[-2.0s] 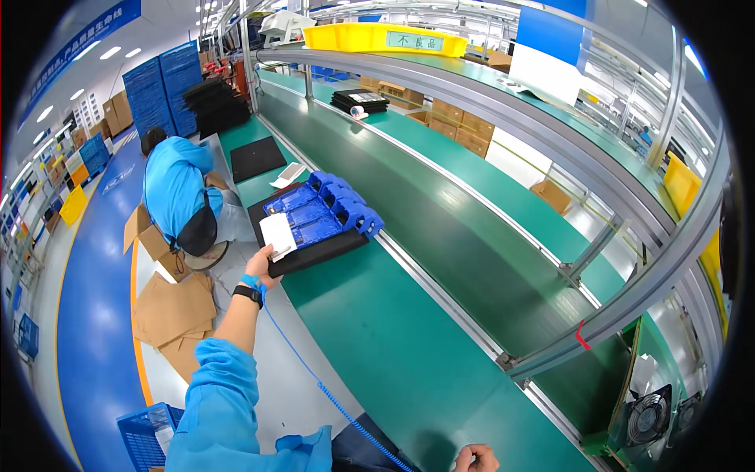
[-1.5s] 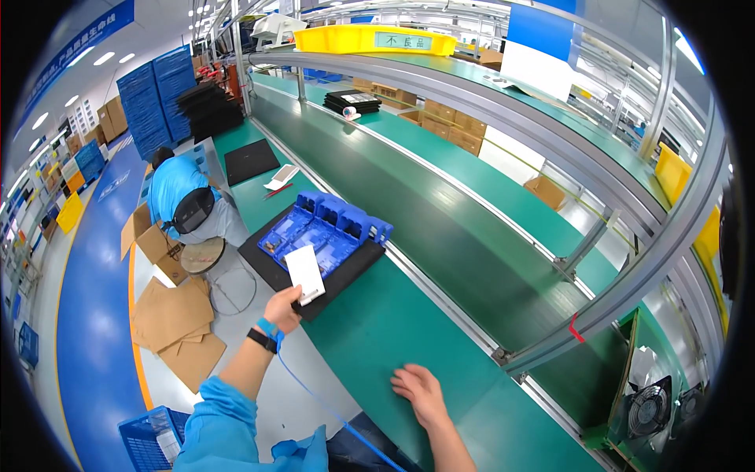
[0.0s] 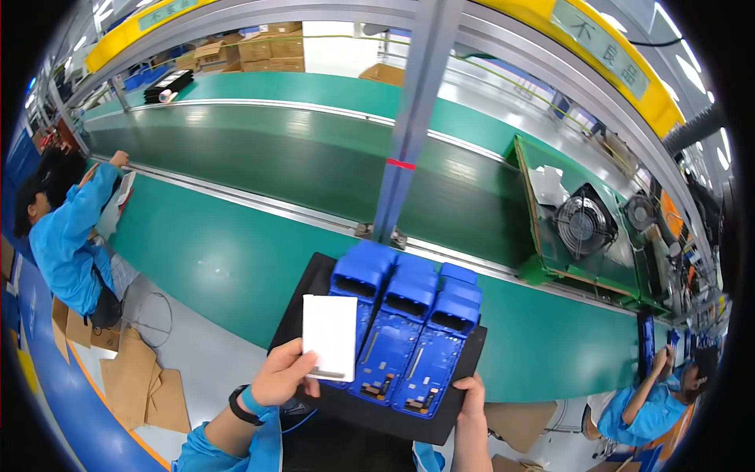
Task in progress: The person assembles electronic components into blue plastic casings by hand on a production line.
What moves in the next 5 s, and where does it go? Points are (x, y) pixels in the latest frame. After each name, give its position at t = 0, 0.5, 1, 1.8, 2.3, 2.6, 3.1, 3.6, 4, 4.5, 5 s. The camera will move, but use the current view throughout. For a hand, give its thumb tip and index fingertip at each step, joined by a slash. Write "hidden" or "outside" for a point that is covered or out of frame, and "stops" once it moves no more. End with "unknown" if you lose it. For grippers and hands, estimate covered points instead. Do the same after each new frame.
white sticker sheet: (329, 336) (416, 332) (417, 339) (410, 341) (396, 326) (396, 326) (398, 326) (398, 326) stops
black tray with three blue casings: (389, 346) (425, 334) stops
black tray with three blue casings: (304, 307) (331, 304) stops
left hand: (312, 353)/(325, 352) (400, 351)/(400, 353) (398, 360)/(397, 361) (391, 351)/(394, 359) (376, 343)/(380, 347) (377, 343)/(380, 348) (377, 344)/(378, 351) (378, 344)/(379, 349) (378, 345)/(380, 349) (378, 346)/(381, 350) (381, 349)/(380, 355)
right hand: (457, 383)/(450, 361) (484, 363)/(490, 359) (412, 379)/(414, 373) (413, 387)/(415, 380) (460, 382)/(459, 380) (458, 385)/(457, 382) (456, 387)/(455, 380) (461, 389)/(464, 384) (465, 399)/(468, 396) (465, 398)/(467, 395) (458, 387)/(467, 384)

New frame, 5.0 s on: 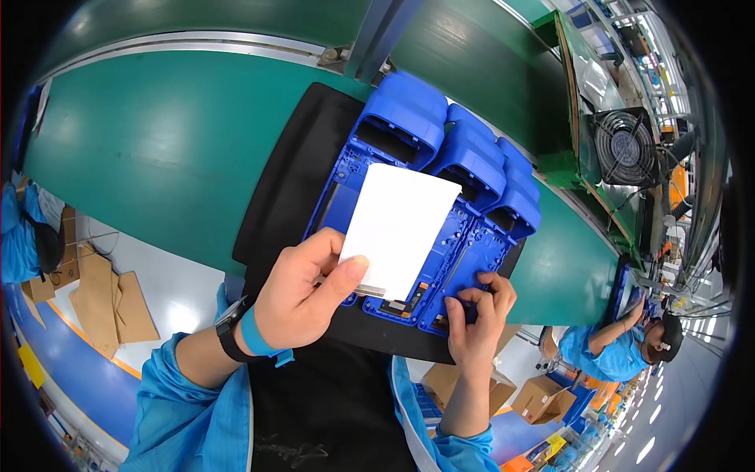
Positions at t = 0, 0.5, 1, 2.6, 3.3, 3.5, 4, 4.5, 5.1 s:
white sticker sheet: (398, 229) (420, 252) (403, 245) (363, 199) (364, 198) (363, 198) (364, 199) (361, 201) (380, 223)
left hand: (360, 266)/(357, 269) (387, 286)/(376, 286) (376, 280)/(373, 280) (331, 245)/(329, 245) (330, 243)/(329, 246) (329, 242)/(330, 244) (328, 244)/(330, 247) (331, 248)/(326, 253) (346, 272)/(338, 272)
right hand: (452, 303)/(464, 302) (417, 315)/(426, 312) (392, 313)/(396, 313) (415, 285)/(420, 283) (426, 301)/(428, 302) (425, 302)/(426, 302) (421, 301)/(425, 301) (429, 295)/(439, 291) (361, 296)/(362, 292)

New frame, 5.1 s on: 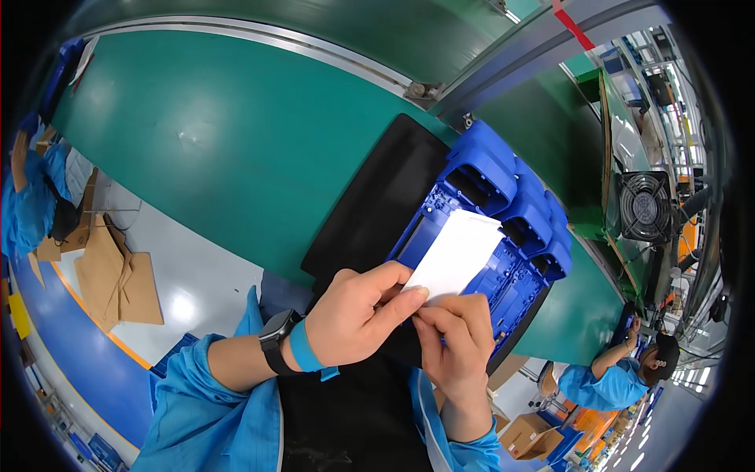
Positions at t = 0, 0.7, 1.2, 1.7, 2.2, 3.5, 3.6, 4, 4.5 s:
white sticker sheet: (454, 256) (371, 183) (359, 179) (360, 178) (360, 179) (360, 183) (361, 189) (369, 212) (398, 267)
black tray with three blue casings: (484, 262) (484, 262) (484, 262) (484, 262) (484, 262) (484, 262) (484, 262) (484, 262) (497, 289)
left hand: (421, 295)/(408, 294) (354, 224)/(357, 222) (341, 211)/(345, 211) (343, 212)/(346, 213) (343, 213)/(346, 216) (333, 211)/(344, 217) unknown
right hand: (420, 317)/(428, 313) (428, 302)/(429, 303) (413, 282)/(415, 274) (415, 282)/(413, 273) (413, 282)/(416, 271) (421, 301)/(426, 298) (421, 301)/(425, 297) (480, 300)/(498, 293) (527, 339)/(530, 330)

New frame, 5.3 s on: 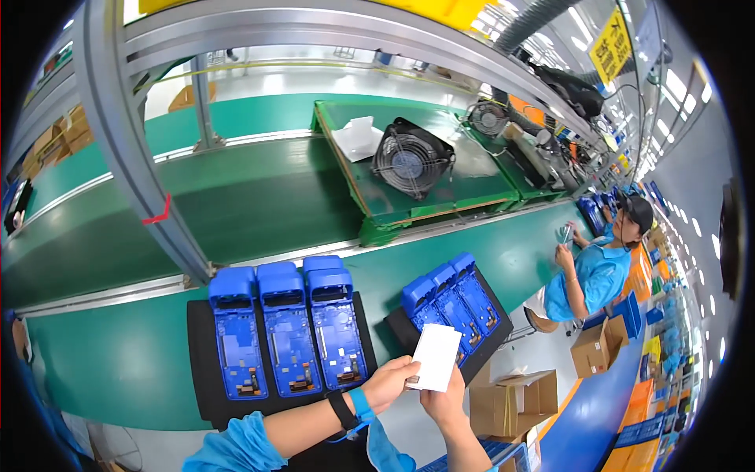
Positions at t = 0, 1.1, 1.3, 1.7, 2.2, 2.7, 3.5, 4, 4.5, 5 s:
white sticker sheet: (434, 356) (330, 343) (319, 350) (311, 355) (295, 356) (297, 358) (255, 352) stops
left hand: (417, 361)/(427, 366) (323, 376)/(329, 378) (310, 384)/(318, 382) (302, 388)/(309, 388) (288, 383)/(295, 385) (288, 385)/(293, 389) (252, 375)/(257, 374) stops
right hand: (421, 382)/(422, 367) (335, 391)/(334, 385) (327, 393)/(325, 384) (313, 400)/(310, 391) (311, 398)/(306, 392) (308, 404)/(302, 398) (357, 362)/(356, 360) (354, 357)/(352, 356) stops

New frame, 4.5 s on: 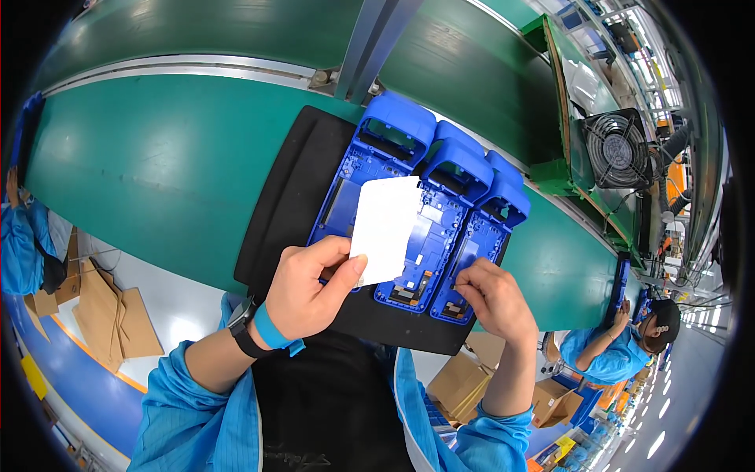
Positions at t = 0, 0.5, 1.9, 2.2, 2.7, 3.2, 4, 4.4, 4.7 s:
white sticker sheet: (385, 229) (386, 228) (386, 229) (387, 229) (387, 230) (387, 230) (390, 235) (400, 244) (397, 247)
left hand: (361, 262)/(361, 260) (363, 262)/(360, 260) (361, 263)/(361, 258) (362, 263)/(361, 260) (361, 263)/(361, 260) (365, 263)/(362, 261) (367, 267)/(369, 264) (379, 285)/(379, 281) (375, 285)/(375, 282)
right hand: (463, 288)/(461, 285) (462, 288)/(461, 285) (464, 289)/(464, 285) (466, 290)/(465, 286) (468, 292)/(468, 288) (467, 303)/(469, 298) (466, 301)/(469, 294) (388, 306)/(393, 299) (380, 309)/(383, 303)

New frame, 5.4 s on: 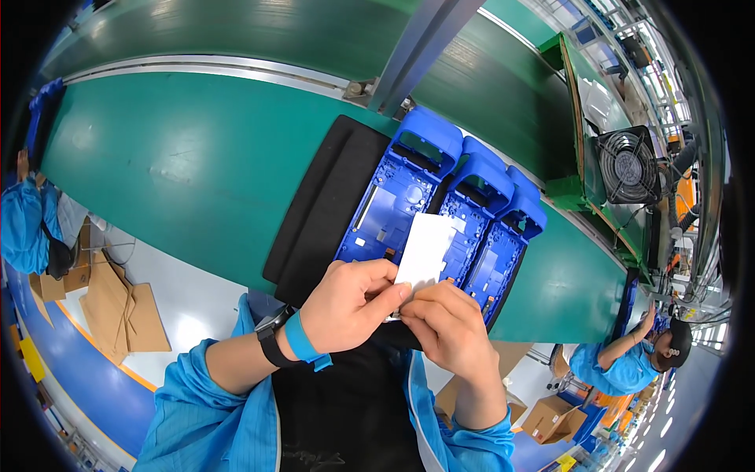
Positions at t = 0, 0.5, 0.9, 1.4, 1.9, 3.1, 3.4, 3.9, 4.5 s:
white sticker sheet: (426, 255) (420, 256) (368, 215) (373, 221) (375, 221) (376, 221) (376, 221) (375, 222) (405, 247)
left hand: (404, 290)/(405, 289) (404, 288)/(401, 293) (353, 241)/(358, 241) (356, 245)/(360, 243) (358, 246)/(362, 244) (357, 246)/(361, 245) (357, 246)/(361, 245) (357, 247)/(362, 244) (382, 278)/(376, 283)
right hand: (405, 316)/(410, 309) (401, 319)/(406, 313) (446, 282)/(447, 280) (438, 276)/(440, 273) (438, 280)/(438, 276) (447, 297)/(448, 293) (445, 298)/(446, 292) (447, 298)/(448, 291) (389, 306)/(389, 297)

